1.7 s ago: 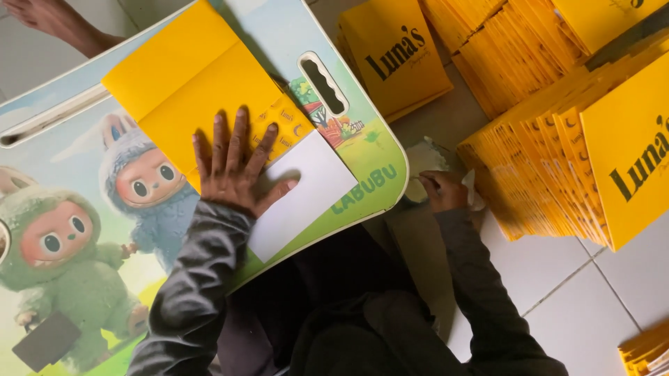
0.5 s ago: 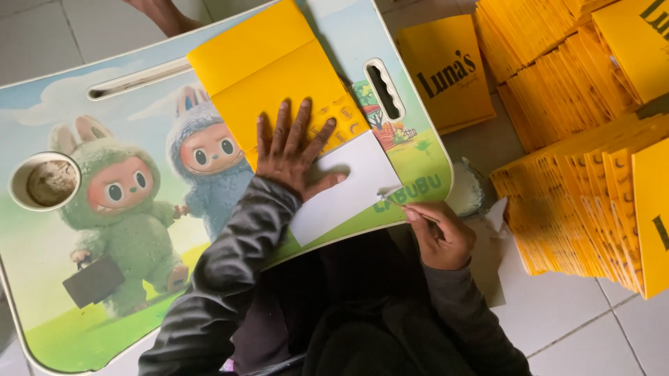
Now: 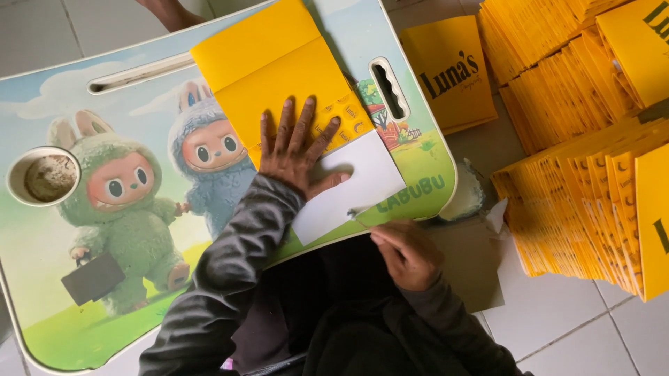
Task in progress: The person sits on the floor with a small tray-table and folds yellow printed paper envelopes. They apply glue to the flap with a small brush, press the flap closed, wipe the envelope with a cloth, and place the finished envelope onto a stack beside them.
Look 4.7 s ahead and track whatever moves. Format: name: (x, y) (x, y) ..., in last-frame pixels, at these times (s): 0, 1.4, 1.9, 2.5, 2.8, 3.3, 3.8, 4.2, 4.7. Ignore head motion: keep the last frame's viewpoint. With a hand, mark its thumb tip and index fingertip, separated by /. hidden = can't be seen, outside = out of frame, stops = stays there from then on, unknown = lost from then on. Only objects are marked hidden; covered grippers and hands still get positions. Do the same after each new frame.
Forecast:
yellow paper envelope: (297, 119) (291, 124) (291, 126) (303, 124) (303, 125) (301, 126) (320, 164) (308, 142) (302, 135)
small glue brush: (364, 222) (371, 214) (332, 239) (278, 205) (311, 247) (391, 182) (425, 202) (413, 152) (373, 133)
left hand: (349, 177)/(339, 121) (345, 181)/(333, 122) (340, 179)/(330, 125) (312, 137)/(322, 132) (315, 137)/(324, 134) (311, 137)/(323, 129) (324, 172)/(332, 161) (285, 98)/(314, 116) (340, 194)/(347, 170)
right hand: (377, 234)/(373, 224) (378, 237)/(375, 230) (346, 256)/(339, 247) (292, 212)/(275, 208) (329, 249)/(312, 250) (431, 195)/(424, 190) (470, 189)/(454, 187) (449, 152)/(438, 150) (413, 134)/(398, 132)

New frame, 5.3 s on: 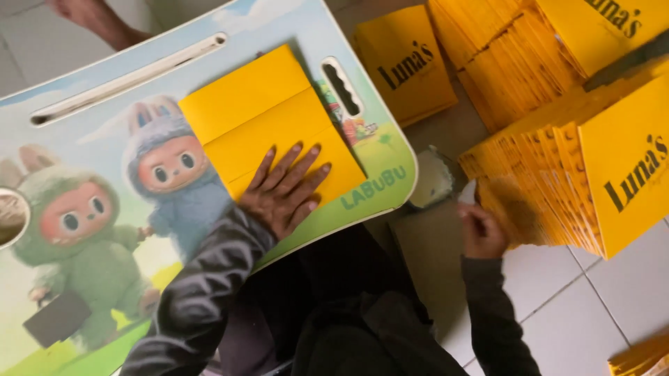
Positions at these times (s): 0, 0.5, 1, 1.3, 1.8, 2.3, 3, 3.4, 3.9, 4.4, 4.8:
yellow paper envelope: (272, 136) (282, 152) (274, 165) (279, 165) (284, 159) (282, 165) (285, 167) (283, 167) (282, 165) (279, 169) (277, 168)
small glue brush: (389, 184) (431, 222) stops
left hand: (320, 200)/(332, 166) (323, 206)/(338, 187) (317, 199)/(317, 182) (277, 224)/(269, 181) (316, 200)/(296, 161) (281, 234)/(258, 193) (300, 220)/(292, 182) (274, 256)/(257, 217) (310, 211)/(280, 171) (286, 232)/(252, 196) (281, 232)/(260, 197)
right hand: (462, 212)/(467, 208) (441, 225)/(444, 211) (332, 176)/(307, 145) (334, 174)/(306, 149) (310, 197)/(301, 159) (304, 205)/(298, 159) (308, 202)/(303, 158) (306, 207)/(301, 158) (309, 204)/(302, 158) (332, 195)/(327, 151) (474, 211)/(475, 204)

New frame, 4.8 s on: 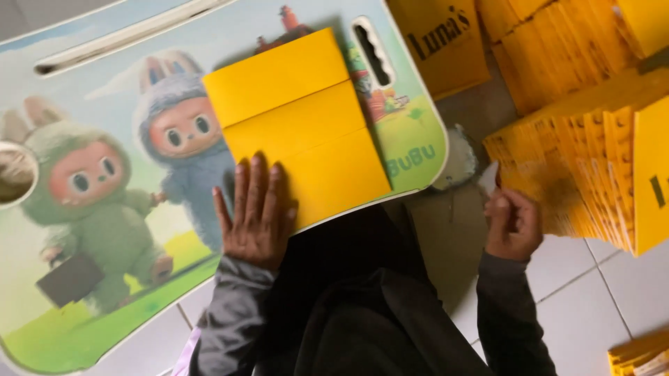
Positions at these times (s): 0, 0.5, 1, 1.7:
yellow paper envelope: (296, 134) (305, 136) (305, 144) (298, 130)
crumpled white cloth: (488, 181) (490, 183) (520, 179) (263, 166)
left hand: (296, 203)/(276, 164) (307, 211)/(288, 177) (331, 227)/(306, 193) (344, 241)/(317, 199)
right hand: (499, 199)/(501, 192) (490, 198)/(489, 188) (517, 196)/(524, 189) (292, 190)/(260, 178)

